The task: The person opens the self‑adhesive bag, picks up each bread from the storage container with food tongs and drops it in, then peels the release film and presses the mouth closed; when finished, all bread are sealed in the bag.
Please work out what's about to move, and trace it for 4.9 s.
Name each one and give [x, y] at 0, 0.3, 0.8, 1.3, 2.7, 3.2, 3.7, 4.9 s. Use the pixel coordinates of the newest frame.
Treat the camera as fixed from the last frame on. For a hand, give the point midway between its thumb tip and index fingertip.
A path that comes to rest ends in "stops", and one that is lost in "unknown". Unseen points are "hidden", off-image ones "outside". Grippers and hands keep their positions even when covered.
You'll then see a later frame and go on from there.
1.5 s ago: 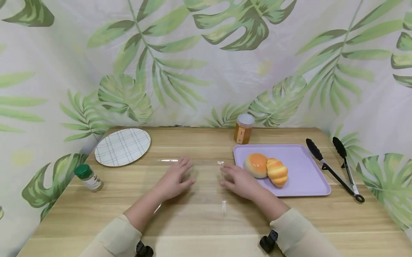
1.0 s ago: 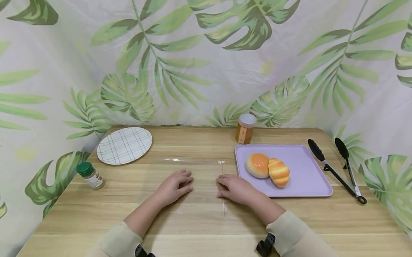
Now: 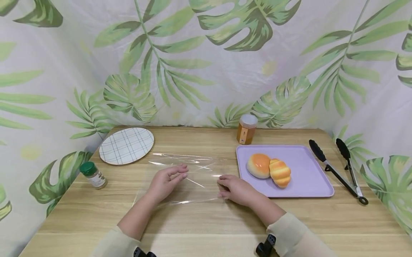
black and steel food tongs: [342, 173] [342, 173] [342, 173] [340, 169] [334, 175] [319, 191] [314, 196] [254, 183]
striped croissant bread: [280, 173] [280, 173] [280, 173] [280, 173] [280, 173] [280, 173] [280, 173] [226, 179]
right hand: [211, 187] [211, 186] [264, 165] [331, 165] [329, 184] [322, 200] [316, 204] [267, 185]

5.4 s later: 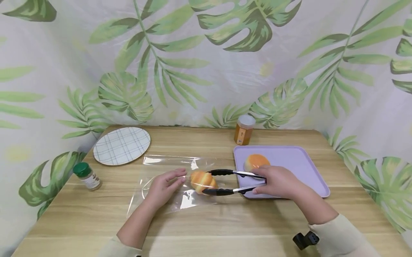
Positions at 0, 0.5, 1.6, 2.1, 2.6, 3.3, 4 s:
clear self-adhesive plastic bag: [183, 182] [185, 183] [184, 183] [185, 185] [188, 189] [190, 185] [190, 182]
black and steel food tongs: [233, 182] [230, 182] [214, 185] [210, 186] [210, 185] [229, 175] [254, 176]
striped croissant bread: [203, 182] [200, 183] [183, 191] [181, 197] [180, 199] [186, 192] [186, 192]
right hand: [245, 181] [241, 180] [221, 181] [216, 182] [215, 182] [237, 175] [262, 180]

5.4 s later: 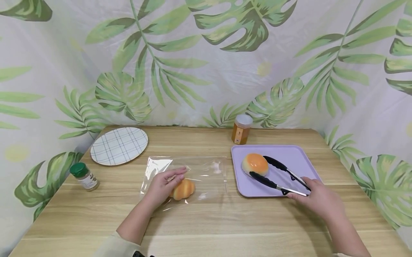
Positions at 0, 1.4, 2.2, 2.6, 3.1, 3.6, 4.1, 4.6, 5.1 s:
black and steel food tongs: [283, 179] [257, 180] [228, 178] [224, 177] [232, 175] [285, 167] [333, 166] stops
round bun: [255, 165] [225, 172] [199, 172] stops
right hand: [284, 186] [262, 182] [234, 179] [230, 179] [238, 177] [287, 175] [328, 175] [330, 175] [333, 174]

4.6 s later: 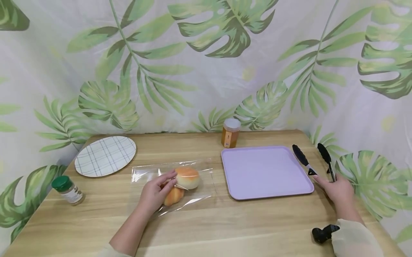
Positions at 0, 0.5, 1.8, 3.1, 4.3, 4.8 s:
clear self-adhesive plastic bag: [174, 186] [174, 186] [175, 186] [180, 187] [192, 182] [194, 159]
black and steel food tongs: [319, 166] [320, 166] [322, 177] stops
striped croissant bread: [173, 195] [173, 195] [173, 195] [173, 195] [194, 190] [202, 175]
round bun: [187, 178] [187, 178] [187, 178] [187, 178] [190, 168] [192, 159]
left hand: [170, 176] [171, 177] [171, 175] [187, 155] [166, 149] [164, 141]
right hand: [316, 173] [318, 172] [205, 190] [200, 189] [214, 157] [209, 139]

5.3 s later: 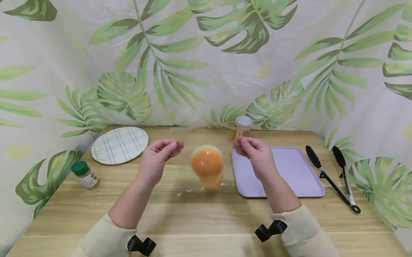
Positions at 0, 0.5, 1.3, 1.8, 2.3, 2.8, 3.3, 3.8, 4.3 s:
clear self-adhesive plastic bag: [208, 164] [207, 163] [207, 166] [210, 174] [211, 175] [211, 174] [210, 169] [207, 166] [206, 164]
striped croissant bread: [211, 181] [209, 187] [209, 190] [211, 194] [211, 194] hidden hidden hidden hidden
round bun: [207, 161] [207, 168] [208, 172] [210, 179] [211, 179] [211, 180] [209, 177] [207, 173] [204, 172]
thin release film strip: hidden hidden hidden hidden hidden [192, 146] [200, 136] [215, 132] [243, 130]
left hand: [170, 143] [171, 144] [174, 141] [179, 144] [182, 144] [184, 145] [180, 144] [176, 143] [171, 141]
right hand: [231, 140] [231, 145] [216, 133] [179, 140] [182, 140] [186, 139] [199, 130] [221, 127] [258, 123]

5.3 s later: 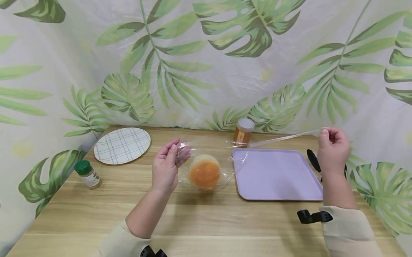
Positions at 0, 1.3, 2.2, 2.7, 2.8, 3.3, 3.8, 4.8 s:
clear self-adhesive plastic bag: [206, 167] [206, 168] [207, 169] [207, 168] [207, 168] [207, 165] [229, 187] [216, 170]
round bun: [204, 173] [204, 173] [205, 173] [205, 173] [205, 174] [206, 168] [229, 188] [215, 171]
thin release film strip: [285, 138] [330, 198] [322, 221] [318, 224] stops
left hand: [171, 141] [174, 140] [175, 141] [175, 141] [175, 141] [169, 138] [181, 157] [185, 171]
right hand: [314, 131] [337, 187] [338, 202] [287, 175] [267, 174] [236, 158] [233, 149] [234, 138]

